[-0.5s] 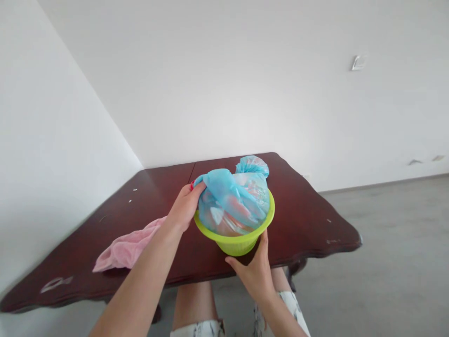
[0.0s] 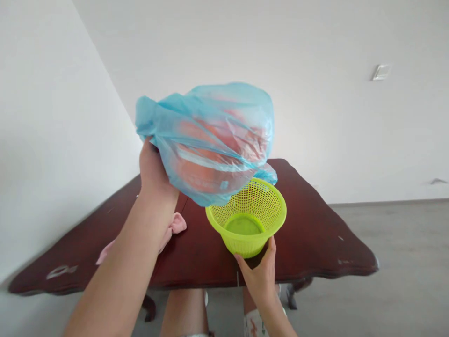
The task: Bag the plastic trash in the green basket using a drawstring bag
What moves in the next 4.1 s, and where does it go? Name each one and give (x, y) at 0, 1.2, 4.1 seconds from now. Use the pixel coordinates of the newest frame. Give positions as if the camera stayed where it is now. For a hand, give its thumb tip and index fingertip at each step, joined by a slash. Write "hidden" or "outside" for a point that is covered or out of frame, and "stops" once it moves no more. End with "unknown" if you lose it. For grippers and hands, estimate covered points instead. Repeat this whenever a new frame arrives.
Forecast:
green plastic basket: (246, 219) (232, 211) (222, 216)
pink cloth: (168, 232) (168, 232) (229, 227)
blue drawstring bag with trash: (210, 142) (221, 167) (221, 167)
left hand: (156, 120)/(178, 112) (168, 224)/(163, 210) (228, 238)/(205, 214)
right hand: (238, 251)/(270, 231) (238, 255)/(260, 234) (214, 221)/(217, 220)

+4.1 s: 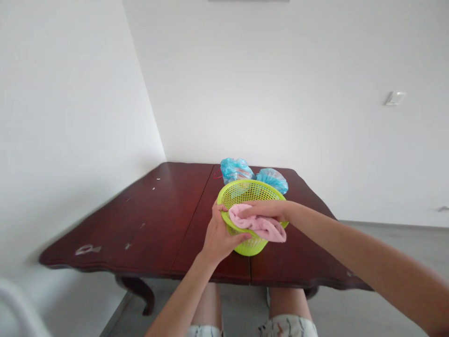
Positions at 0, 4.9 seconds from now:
pink cloth: (257, 224) (186, 203)
right hand: (239, 218)/(238, 219) (261, 197)/(260, 194)

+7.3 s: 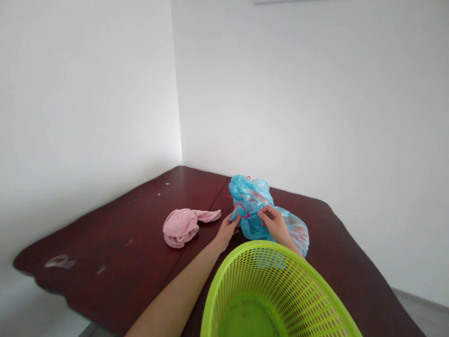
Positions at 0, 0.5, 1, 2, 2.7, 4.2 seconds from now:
blue drawstring bag: (274, 227) (276, 226) (279, 228) (272, 225) (264, 220) (263, 226)
left hand: (242, 216)/(241, 218) (213, 202)/(210, 213) (248, 223)/(241, 222) (247, 223)/(240, 220) (223, 205)/(220, 210) (244, 219)/(245, 223)
right hand: (256, 210)/(261, 218) (269, 203)/(273, 209) (246, 226)/(253, 224) (256, 214)/(265, 209) (288, 200)/(285, 209) (262, 226)/(256, 209)

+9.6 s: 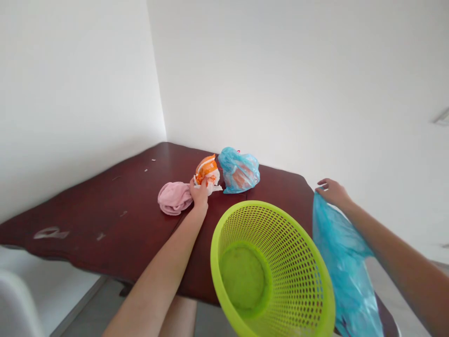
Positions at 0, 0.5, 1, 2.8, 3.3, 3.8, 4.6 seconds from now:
blue drawstring bag with trash: (239, 170) (239, 170) (239, 170) (269, 187) (255, 192) (250, 187) (259, 190)
blue drawstring bag: hidden (327, 242) (338, 253) stops
orange and white plastic trash bundle: (208, 173) (205, 174) (198, 173) (223, 177) stops
left hand: (205, 178)/(198, 176) (206, 179)/(193, 177) (203, 177)/(191, 173) (231, 194)/(231, 190) (240, 198)/(242, 194) (240, 203)/(243, 195) (261, 178)/(258, 174)

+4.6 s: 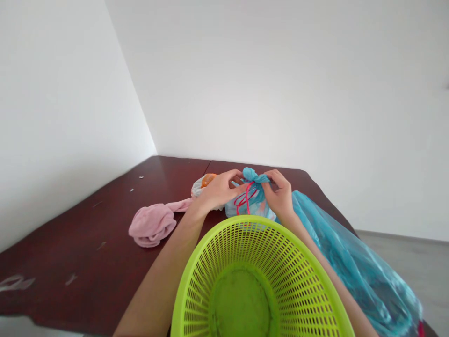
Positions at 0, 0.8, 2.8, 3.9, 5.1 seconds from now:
blue drawstring bag with trash: (250, 198) (244, 197) (252, 191) (246, 196) (246, 190)
left hand: (249, 184)/(246, 179) (245, 177)/(243, 171) (190, 145)/(187, 147) (224, 191)/(227, 179) unknown
right hand: (261, 177)/(260, 182) (250, 184)/(251, 175) (284, 170)/(283, 181) (267, 186)/(269, 184) (261, 182)/(258, 181)

